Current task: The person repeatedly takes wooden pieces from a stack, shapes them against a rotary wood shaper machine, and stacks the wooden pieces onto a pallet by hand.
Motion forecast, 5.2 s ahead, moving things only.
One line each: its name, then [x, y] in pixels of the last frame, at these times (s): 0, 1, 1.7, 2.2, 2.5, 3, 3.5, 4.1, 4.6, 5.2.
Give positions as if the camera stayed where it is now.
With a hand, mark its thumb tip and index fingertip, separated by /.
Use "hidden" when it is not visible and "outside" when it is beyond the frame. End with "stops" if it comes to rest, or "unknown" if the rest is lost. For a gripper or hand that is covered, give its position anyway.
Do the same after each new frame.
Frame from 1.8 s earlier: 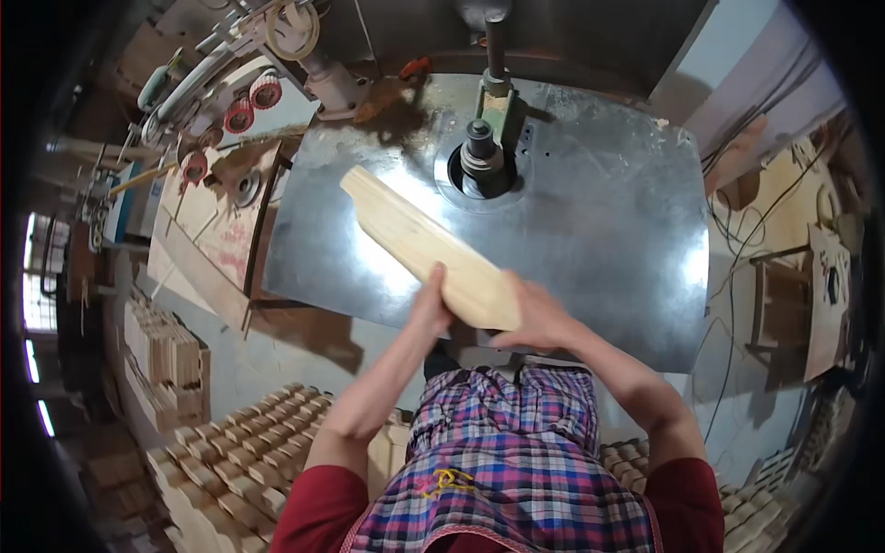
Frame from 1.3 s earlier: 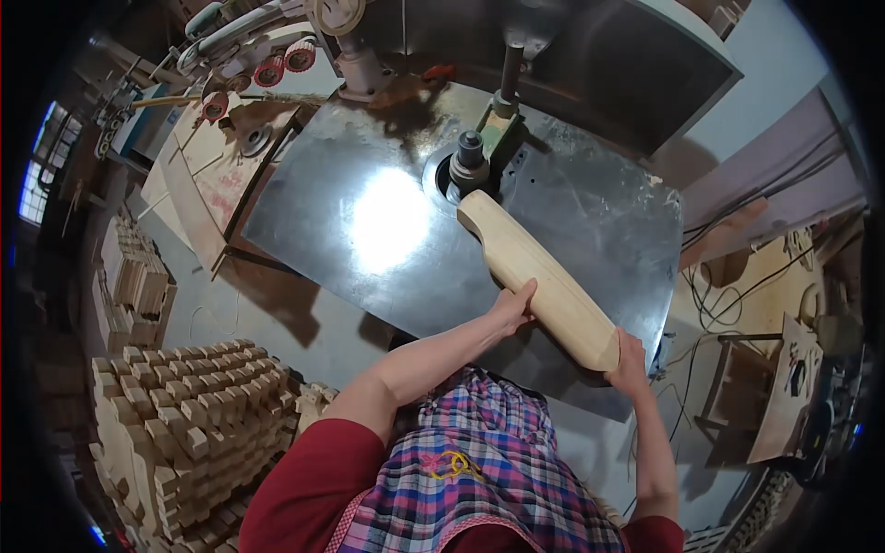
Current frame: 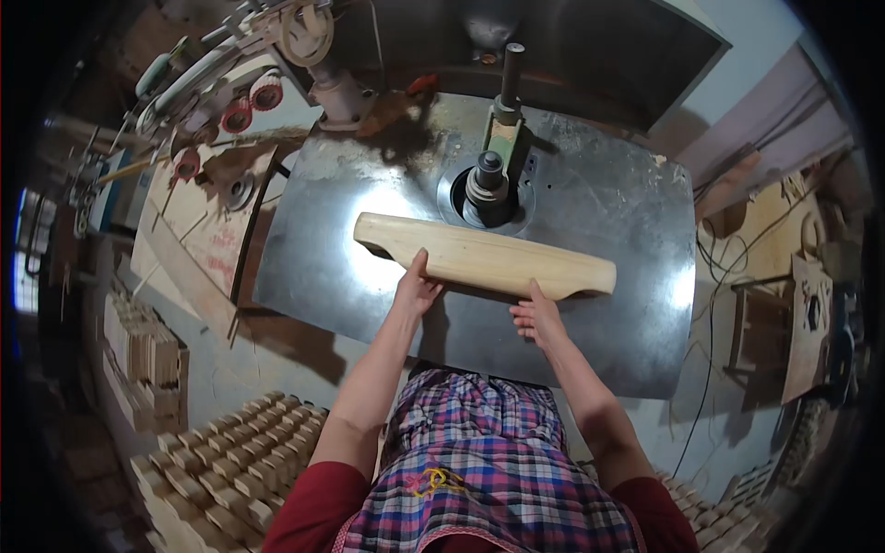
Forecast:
curved pale wooden piece: [484, 259] [348, 232] [353, 217] [319, 263] [327, 302] [445, 415] [513, 475] outside [416, 535] [379, 486]
left hand: [425, 250]/[439, 259] [296, 257]/[314, 260] [306, 250]/[324, 258] [242, 295]/[253, 280] [231, 291]/[242, 280] [365, 336]/[393, 323] [523, 497]/[548, 485] [482, 543]/[480, 532] [452, 515]/[452, 507] [462, 459]/[464, 452]
right hand: [535, 281]/[518, 304] [380, 230]/[379, 244] [362, 221]/[365, 220] [309, 292]/[309, 271] [332, 304]/[326, 277] [539, 507]/[551, 476] outside [430, 543]/[455, 526] [411, 511]/[418, 517] [387, 488]/[372, 494]

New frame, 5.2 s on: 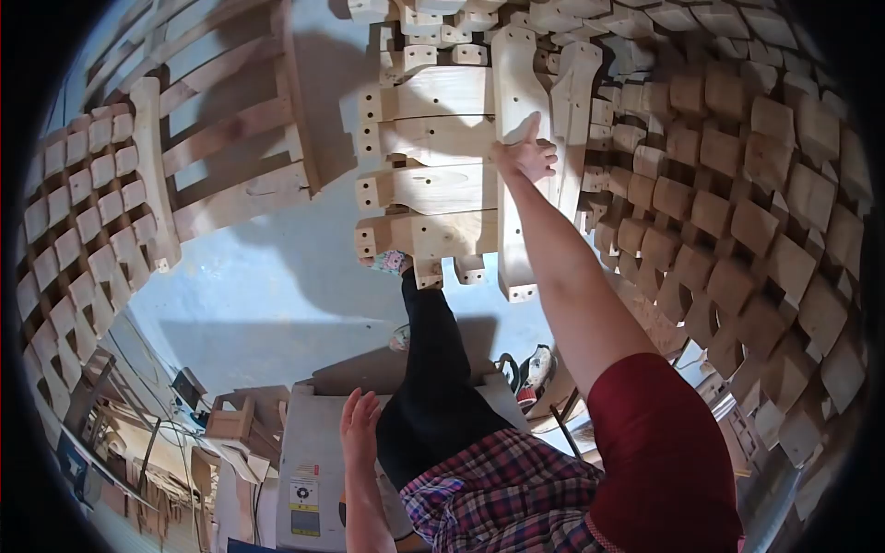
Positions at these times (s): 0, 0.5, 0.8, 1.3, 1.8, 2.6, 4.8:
left hand: [360, 405]/[359, 391] [366, 402]/[368, 389] [378, 401]/[382, 390] [348, 437]/[349, 423] [377, 461]/[380, 445] outside/[343, 549] unknown
right hand: [499, 146]/[538, 120] [497, 138]/[535, 113] [491, 183]/[492, 149] [490, 194]/[489, 162] [503, 282]/[509, 255] [482, 391]/[481, 381] [388, 115]/[382, 109]

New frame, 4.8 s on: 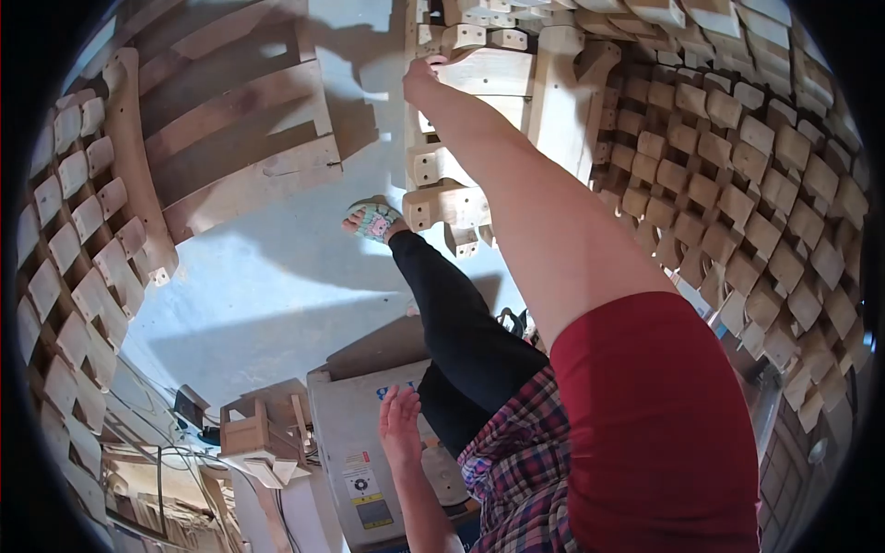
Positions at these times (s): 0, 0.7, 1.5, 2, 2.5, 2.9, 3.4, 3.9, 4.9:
right hand: [431, 89]/[419, 82] [449, 89]/[425, 91] [434, 93]/[419, 90] [414, 252]/[403, 238] [322, 545]/[289, 525] unknown

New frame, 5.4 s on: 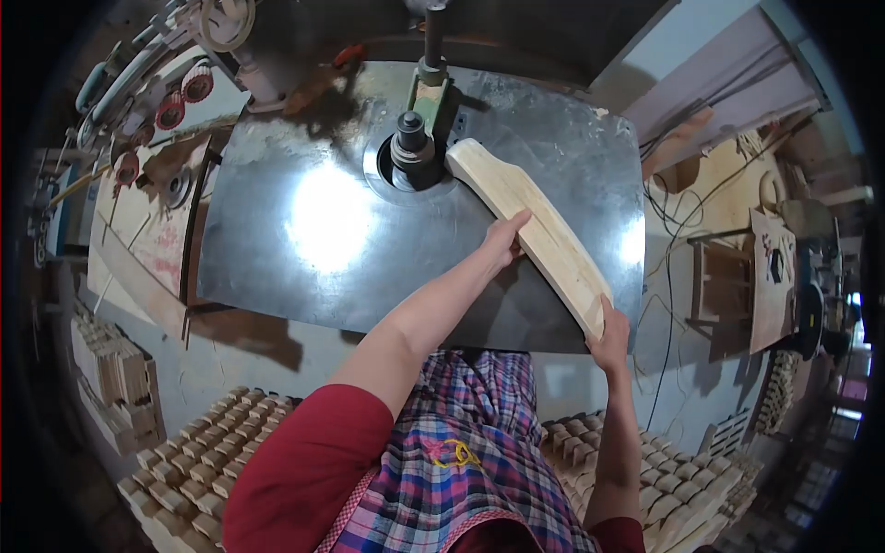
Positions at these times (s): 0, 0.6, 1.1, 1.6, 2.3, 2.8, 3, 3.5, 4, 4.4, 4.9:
curved pale wooden piece with dark grain: [536, 232] [531, 219] [523, 228] [512, 201] [473, 210] [362, 215] [332, 203] [292, 209] [280, 193] [285, 182] [238, 192]
left hand: [527, 222]/[528, 232] [516, 209]/[515, 218] [502, 220]/[502, 227] [490, 196]/[500, 216] [441, 200]/[459, 229] [303, 216]/[315, 218] [280, 220]/[291, 222] [238, 229]/[248, 230] [232, 220]/[244, 222] [242, 214]/[254, 217] [207, 212]/[205, 203]
right hand: [590, 336]/[601, 302] [596, 321]/[603, 287] [604, 314]/[603, 279] [613, 257]/[604, 221] [577, 261]/[571, 232] [403, 223]/[397, 247] [367, 196]/[365, 219] [319, 202]/[324, 217] [306, 180]/[311, 201] [311, 167]/[311, 188] [241, 193]/[250, 203]

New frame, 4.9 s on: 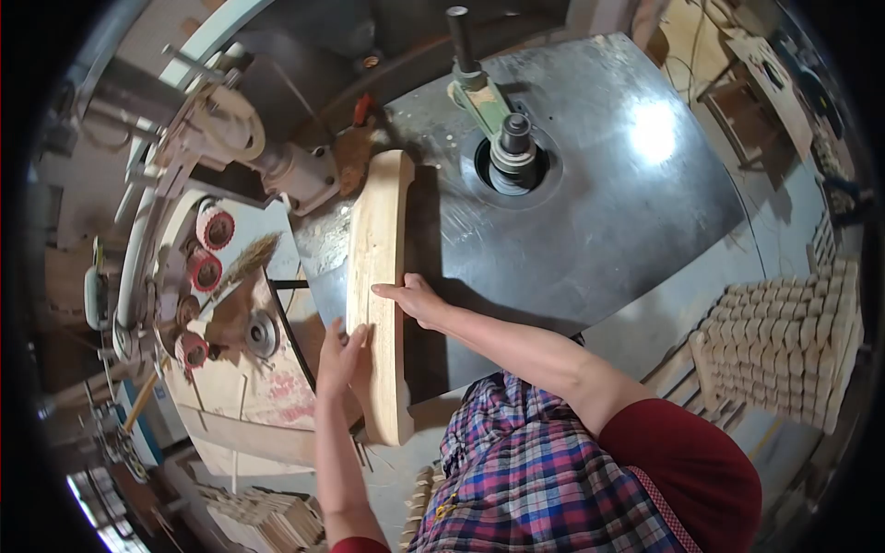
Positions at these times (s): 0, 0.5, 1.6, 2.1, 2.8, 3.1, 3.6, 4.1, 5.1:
curved pale wooden piece with dark grain: [376, 288] [442, 313] [641, 181] [619, 180] [559, 236] [484, 246] [433, 283] [407, 292] [718, 443]
left hand: [354, 329]/[340, 322] [439, 323]/[445, 329] [622, 187]/[629, 204] [596, 189]/[606, 210] [500, 273]/[507, 270] [448, 297]/[456, 289] [386, 347]/[398, 337] [372, 367]/[379, 352] [709, 394]/[701, 380]
right hand: [381, 287]/[390, 293] [459, 302]/[457, 287] [719, 184]/[704, 157] [701, 182]/[685, 154] [604, 228]/[598, 258] [531, 228]/[528, 253] [463, 268]/[460, 279] [427, 294]/[425, 286] [681, 443]/[705, 404]

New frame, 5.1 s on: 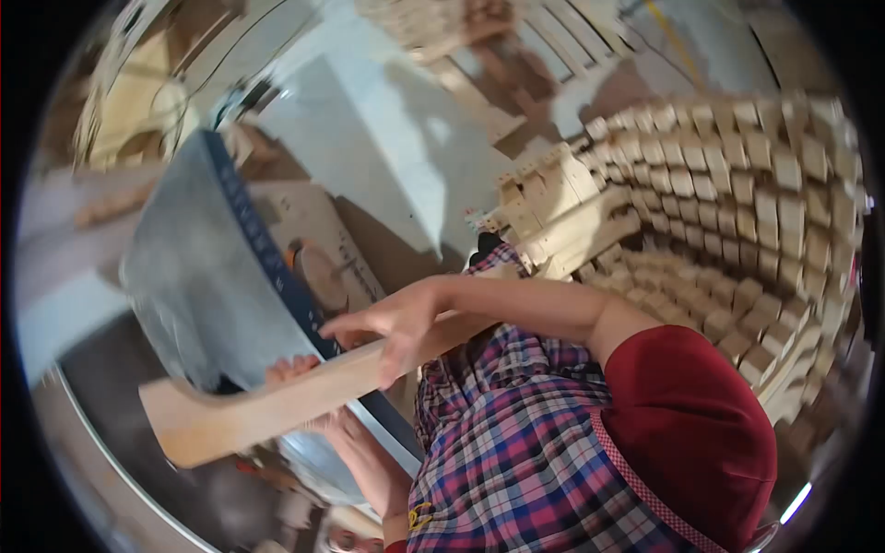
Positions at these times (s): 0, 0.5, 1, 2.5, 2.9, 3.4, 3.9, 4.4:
curved pale wooden piece with dark grain: [339, 380] [551, 189] [551, 205] [554, 205] [553, 209] [551, 202] [559, 196] [560, 199]
left hand: [274, 430]/[281, 387] [506, 196]/[503, 190] [465, 231]/[466, 232] [455, 258]/[456, 259] [449, 253]/[451, 254] [442, 250]/[443, 251] [443, 253]/[445, 256] [445, 243]/[446, 245]
right hand: [381, 372]/[324, 329] [548, 169]/[562, 162] [552, 191]/[570, 201] [493, 238]/[494, 238] [490, 237]/[493, 234] [496, 238]/[497, 231] [509, 206]/[511, 205] [539, 207]/[547, 199]

